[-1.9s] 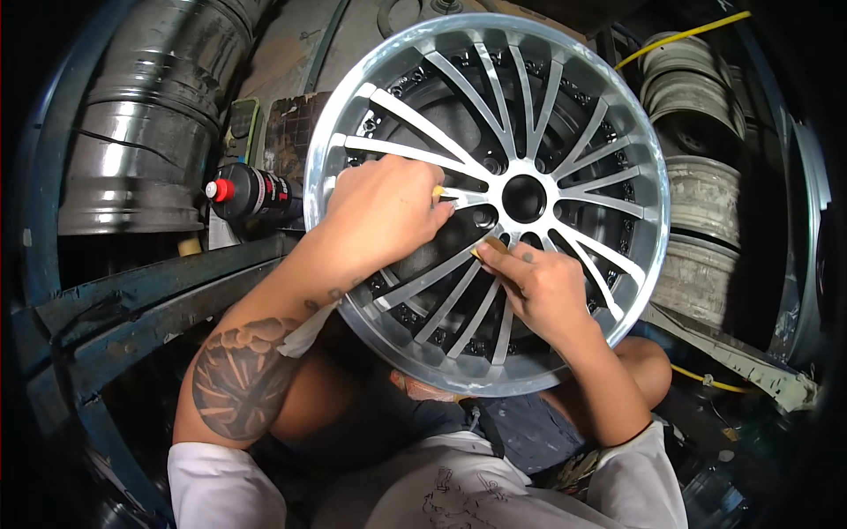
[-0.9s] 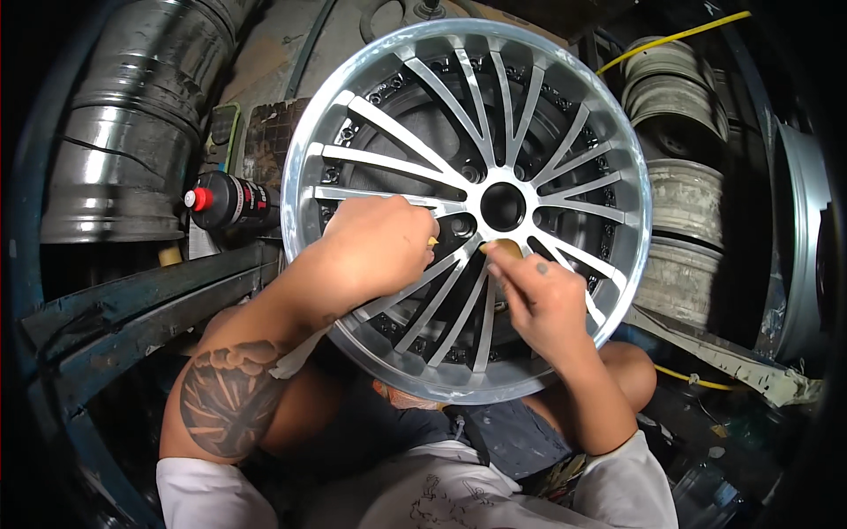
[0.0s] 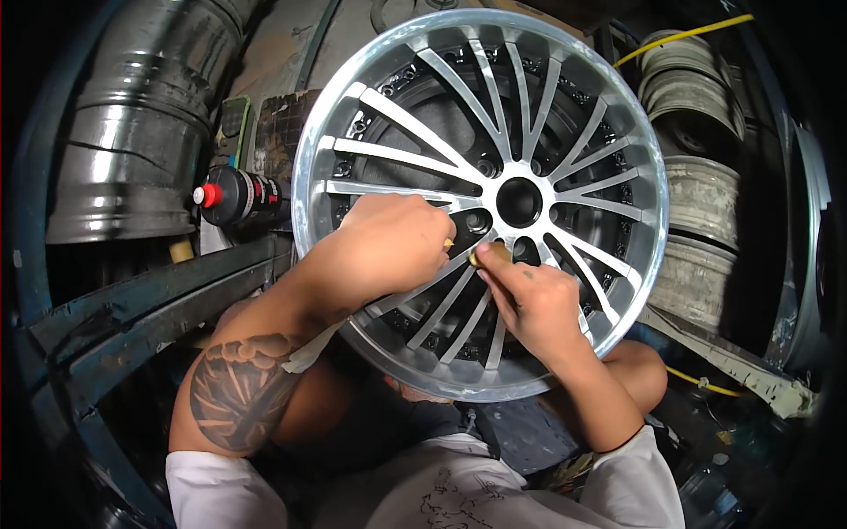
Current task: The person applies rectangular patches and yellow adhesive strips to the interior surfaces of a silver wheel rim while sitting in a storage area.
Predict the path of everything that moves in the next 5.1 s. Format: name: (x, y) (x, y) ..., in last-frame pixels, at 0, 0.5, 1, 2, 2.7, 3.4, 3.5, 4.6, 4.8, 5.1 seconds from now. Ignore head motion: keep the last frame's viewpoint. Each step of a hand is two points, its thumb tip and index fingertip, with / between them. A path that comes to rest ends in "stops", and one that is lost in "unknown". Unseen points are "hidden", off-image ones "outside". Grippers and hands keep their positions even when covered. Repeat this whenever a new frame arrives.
yellow and grey sandpaper piece: (491, 253) (484, 256) (545, 244) (473, 278) (522, 237) (497, 268) (480, 262) (511, 274) (489, 299) (473, 312)
small folded yellow sandpaper: (447, 243) (436, 247) (450, 223) (441, 212) (445, 211) (439, 199) (445, 203) (399, 225) (414, 242) (418, 244)
left hand: (438, 253)/(430, 245) (431, 261)/(428, 250) (461, 238)/(444, 227) (445, 232)/(419, 216) (454, 234)/(427, 211) (446, 220)/(423, 200) (447, 222)/(424, 206) (394, 268)/(376, 229) (399, 285)/(391, 239) (391, 280)/(396, 238)
right hand: (484, 275)/(477, 245) (497, 282)/(472, 248) (526, 254)/(537, 239) (502, 291)/(474, 252) (529, 268)/(512, 223) (497, 287)/(510, 280) (491, 284)/(485, 263) (507, 296)/(509, 278) (488, 319)/(497, 310) (477, 336)/(489, 327)

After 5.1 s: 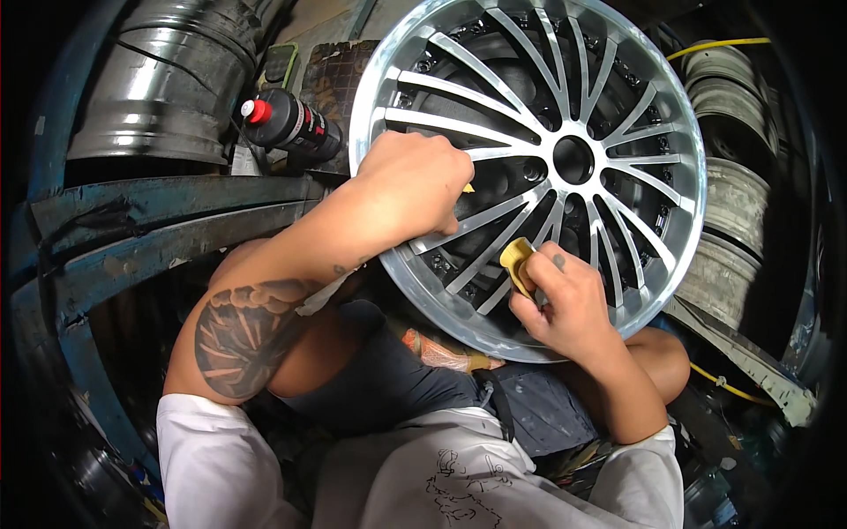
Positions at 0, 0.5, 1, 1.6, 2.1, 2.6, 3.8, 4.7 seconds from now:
yellow and grey sandpaper piece: (519, 263) (503, 262) (500, 263) (499, 264) (502, 266) (500, 266) (469, 230) (468, 235)
small folded yellow sandpaper: (468, 189) (461, 183) (459, 185) (458, 184) (456, 185) (453, 189) (456, 141) (442, 124)
left hand: (437, 221)/(446, 181) (440, 218)/(437, 189) (443, 223)/(434, 193) (442, 224)/(435, 192) (442, 220)/(433, 196) (440, 219)/(433, 197) (441, 156)/(441, 146) (444, 139)/(439, 127)
right hand: (519, 290)/(534, 280) (504, 294)/(511, 275) (503, 295)/(509, 279) (503, 295)/(508, 279) (504, 297)/(510, 281) (503, 296)/(509, 281) (481, 264)/(455, 235) (488, 263)/(459, 230)

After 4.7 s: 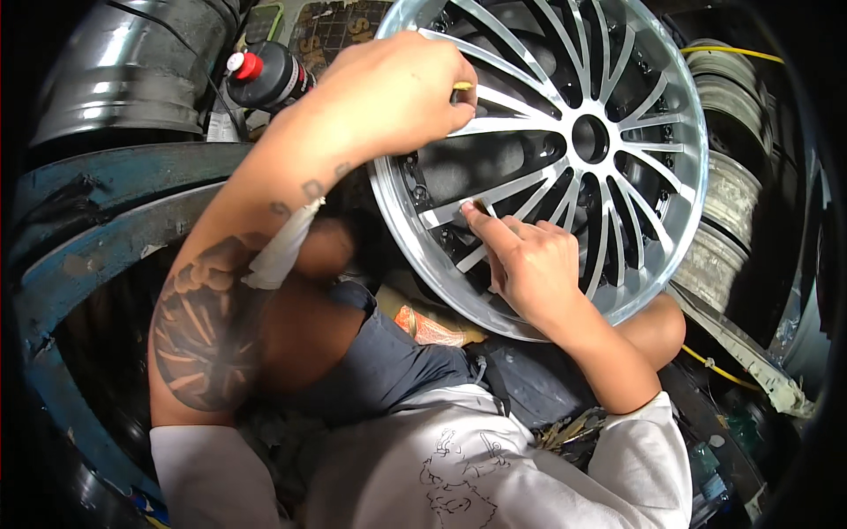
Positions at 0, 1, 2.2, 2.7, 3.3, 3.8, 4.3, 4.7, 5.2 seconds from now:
yellow and grey sandpaper piece: (478, 208) (482, 208) (484, 212) (470, 205) (547, 207) (518, 219) (462, 220) stops
small folded yellow sandpaper: (462, 89) (468, 87) (467, 107) (465, 151) (466, 137) (469, 128) (472, 120) (471, 119) (467, 113)
left hand: (465, 104)/(456, 92) (466, 102)/(456, 90) (463, 124)/(458, 113) (441, 179)/(446, 161) (452, 173)/(446, 143) (479, 163)/(454, 140) (482, 155)/(455, 133) (483, 151)/(454, 128) (487, 150)/(455, 130)
right hand: (497, 238)/(470, 203) (488, 235)/(468, 207) (494, 244)/(467, 195) (488, 248)/(463, 202) (522, 234)/(519, 198) (499, 225)/(509, 222) (491, 239)/(474, 203) (495, 240)/(467, 202) (494, 244)/(463, 200)

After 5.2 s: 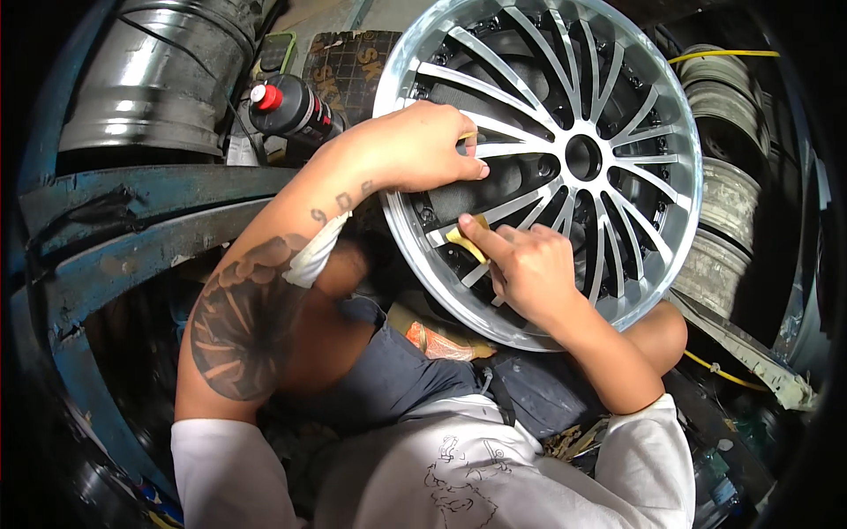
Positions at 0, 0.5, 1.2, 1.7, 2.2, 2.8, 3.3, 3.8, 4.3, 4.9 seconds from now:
yellow and grey sandpaper piece: (467, 238) (470, 240) (470, 235) (469, 211) (523, 252) (510, 229) (500, 226) (501, 227) (490, 230) (468, 222)
small folded yellow sandpaper: (467, 139) (468, 141) (477, 147) (464, 152) (474, 166) (459, 159) (461, 159) stops
left hand: (486, 173)/(457, 155) (485, 174)/(457, 155) (474, 173)/(461, 157) (458, 181)/(455, 160) (459, 200)/(455, 163) (460, 193)/(446, 169) (468, 192)/(449, 172) (469, 188)/(450, 172) (467, 185)/(450, 172) (465, 178)/(452, 163)
right hand: (497, 260)/(466, 219) (496, 261)/(471, 220) (490, 252)/(470, 214) (496, 237)/(480, 203) (526, 264)/(534, 251) (498, 244)/(494, 223) (498, 247)/(495, 228) (494, 240)/(497, 228) (500, 254)/(487, 229) (478, 248)/(466, 218)

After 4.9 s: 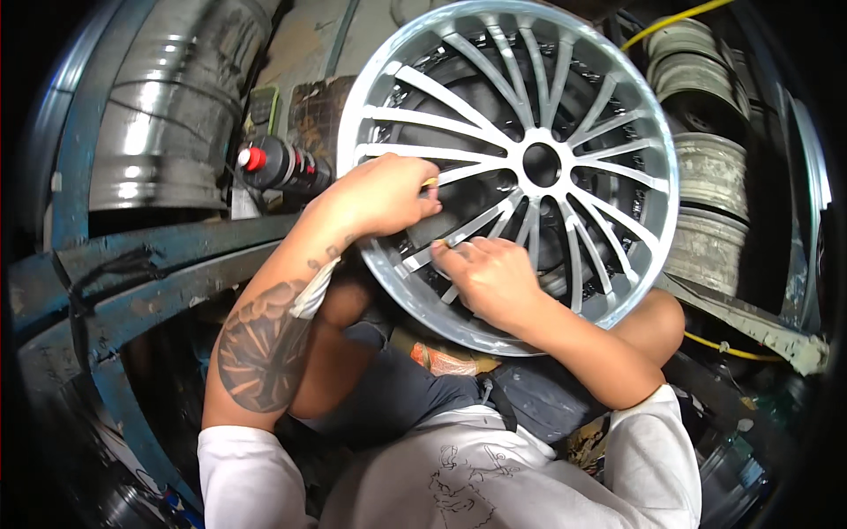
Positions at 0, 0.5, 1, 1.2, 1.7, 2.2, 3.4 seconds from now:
yellow and grey sandpaper piece: (443, 246) hidden hidden hidden (622, 267) hidden hidden
left hand: (433, 206)/(421, 194) (475, 226)/(469, 215) (480, 140)/(472, 140) (545, 263)/(535, 260) (578, 215)/(572, 180) (588, 159)/(573, 156) outside
right hand: (456, 268)/(441, 242) (524, 256)/(540, 242) (507, 229)/(509, 211) (474, 334)/(465, 307) (652, 258)/(633, 258) outside (291, 490)/(286, 485)

